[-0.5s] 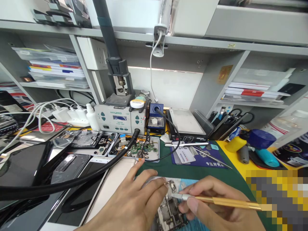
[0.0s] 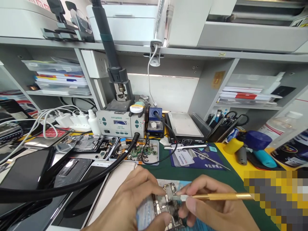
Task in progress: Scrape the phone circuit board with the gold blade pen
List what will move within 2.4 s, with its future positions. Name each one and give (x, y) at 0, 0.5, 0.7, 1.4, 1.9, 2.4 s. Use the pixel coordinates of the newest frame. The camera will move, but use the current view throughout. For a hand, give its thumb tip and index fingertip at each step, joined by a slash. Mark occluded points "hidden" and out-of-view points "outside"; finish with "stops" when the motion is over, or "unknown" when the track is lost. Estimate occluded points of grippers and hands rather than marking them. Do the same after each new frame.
gold blade pen: hidden (212, 195) (209, 187) (209, 184) (202, 181) (199, 181)
left hand: (163, 214)/(167, 200) (162, 193)/(166, 207) (156, 181)/(157, 194) unknown

